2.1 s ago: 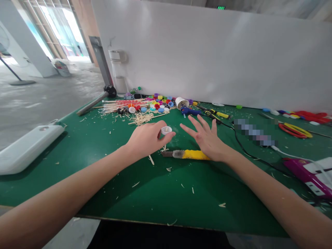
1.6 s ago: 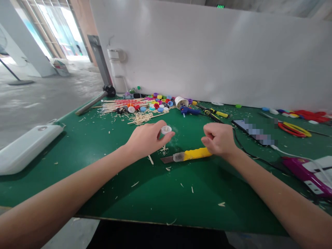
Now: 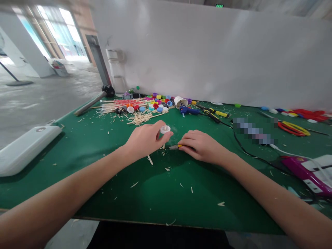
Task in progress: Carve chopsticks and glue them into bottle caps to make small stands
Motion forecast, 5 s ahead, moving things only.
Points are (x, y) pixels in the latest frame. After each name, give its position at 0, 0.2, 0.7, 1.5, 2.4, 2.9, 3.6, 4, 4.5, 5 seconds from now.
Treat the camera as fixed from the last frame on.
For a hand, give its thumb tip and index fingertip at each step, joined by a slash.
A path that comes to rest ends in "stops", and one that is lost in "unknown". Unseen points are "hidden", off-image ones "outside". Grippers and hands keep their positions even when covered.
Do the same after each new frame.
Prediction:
white bottle cap with stick: (165, 129) (165, 130) (166, 130) (172, 133) (180, 143) (181, 145) stops
yellow utility knife: (179, 147) (180, 147) (180, 146) (183, 147) (176, 154) stops
bunch of wooden chopsticks: hidden hidden (151, 105) (151, 105) (151, 105) (151, 105) (151, 105) (158, 101) (159, 89) (158, 63)
left hand: (169, 133)/(164, 132) (169, 133)/(164, 133) (170, 133)/(164, 133) (174, 136)/(175, 132) (164, 130)/(163, 123) (162, 116)/(166, 110) (162, 111)/(164, 109) (161, 109)/(164, 106) (156, 96)/(156, 95) (154, 77)/(157, 69)
right hand: (182, 149)/(179, 148) (182, 149)/(179, 148) (181, 149)/(179, 148) (175, 150)/(178, 143) (173, 146)/(177, 149) (174, 148)/(177, 149) (175, 150)/(176, 150) stops

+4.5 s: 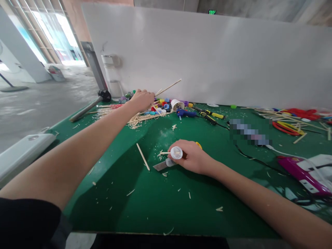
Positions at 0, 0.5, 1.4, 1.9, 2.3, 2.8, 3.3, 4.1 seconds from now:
bunch of wooden chopsticks: (150, 97) (148, 71) (142, 87) (145, 118) (144, 115) (129, 82) (130, 88) (128, 89)
left hand: (152, 101)/(152, 100) (148, 82)/(151, 74) (154, 95)/(150, 97) (145, 123)/(149, 120) (150, 119)/(148, 118) (135, 83)/(136, 83) (138, 81)/(134, 89) (138, 74)/(131, 86)

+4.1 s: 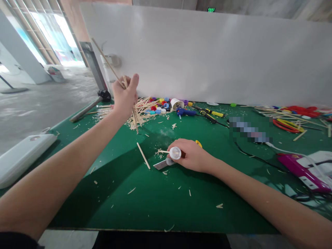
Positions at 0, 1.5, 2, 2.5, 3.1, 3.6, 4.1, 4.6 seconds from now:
bunch of wooden chopsticks: (126, 88) (141, 104) hidden hidden (116, 68) (123, 96) (112, 107) hidden
left hand: (136, 73)/(130, 85) (151, 109)/(148, 103) unknown

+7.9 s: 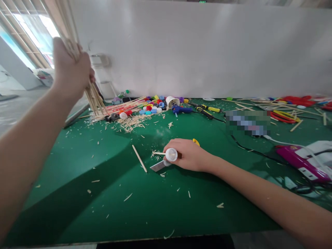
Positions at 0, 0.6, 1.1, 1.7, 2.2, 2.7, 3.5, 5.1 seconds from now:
bunch of wooden chopsticks: hidden (96, 103) (109, 92) (123, 106) (109, 111) stops

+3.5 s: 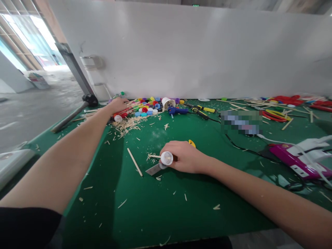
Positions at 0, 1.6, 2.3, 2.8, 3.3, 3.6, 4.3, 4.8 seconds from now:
white bottle cap with stick: (167, 158) (167, 158) (167, 159) (166, 159) (166, 156) (166, 155) (149, 136) (150, 136)
yellow utility knife: (163, 165) (163, 165) (163, 166) (163, 166) (164, 165) (193, 144) (169, 160) (164, 149)
single wooden chopstick: hidden (133, 104) (133, 79) (102, 109) hidden hidden hidden hidden
left hand: (130, 106)/(129, 103) (137, 108)/(135, 106) (128, 87)/(128, 87) (102, 115)/(100, 114) (128, 149)/(134, 126) (168, 166)/(170, 153) (154, 136)/(154, 133) (153, 138)/(157, 133)
right hand: (165, 161)/(164, 161) (165, 161)/(164, 161) (165, 161)/(164, 162) (166, 162)/(164, 161) (163, 161)/(163, 160) (163, 161)/(162, 156) (164, 174)/(165, 162) (166, 152)/(171, 148)

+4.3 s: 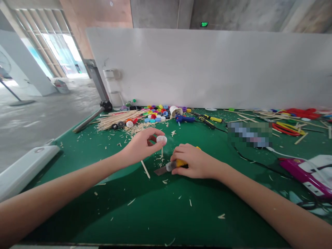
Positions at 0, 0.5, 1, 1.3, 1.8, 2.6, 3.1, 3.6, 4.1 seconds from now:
yellow utility knife: (177, 164) (172, 154) (170, 154) (171, 154) (171, 154) stops
left hand: (166, 141)/(165, 138) (165, 142)/(167, 139) (167, 146)/(164, 142) (168, 147)/(165, 143) (170, 149)/(168, 144) (168, 146)/(165, 143) (165, 143)/(165, 141) (164, 144)/(166, 140) (163, 145)/(168, 141)
right hand: (172, 176)/(173, 165) (174, 156)/(179, 153) (171, 157)/(178, 154) (171, 157)/(178, 154) (170, 158)/(177, 155) (169, 158)/(175, 154) stops

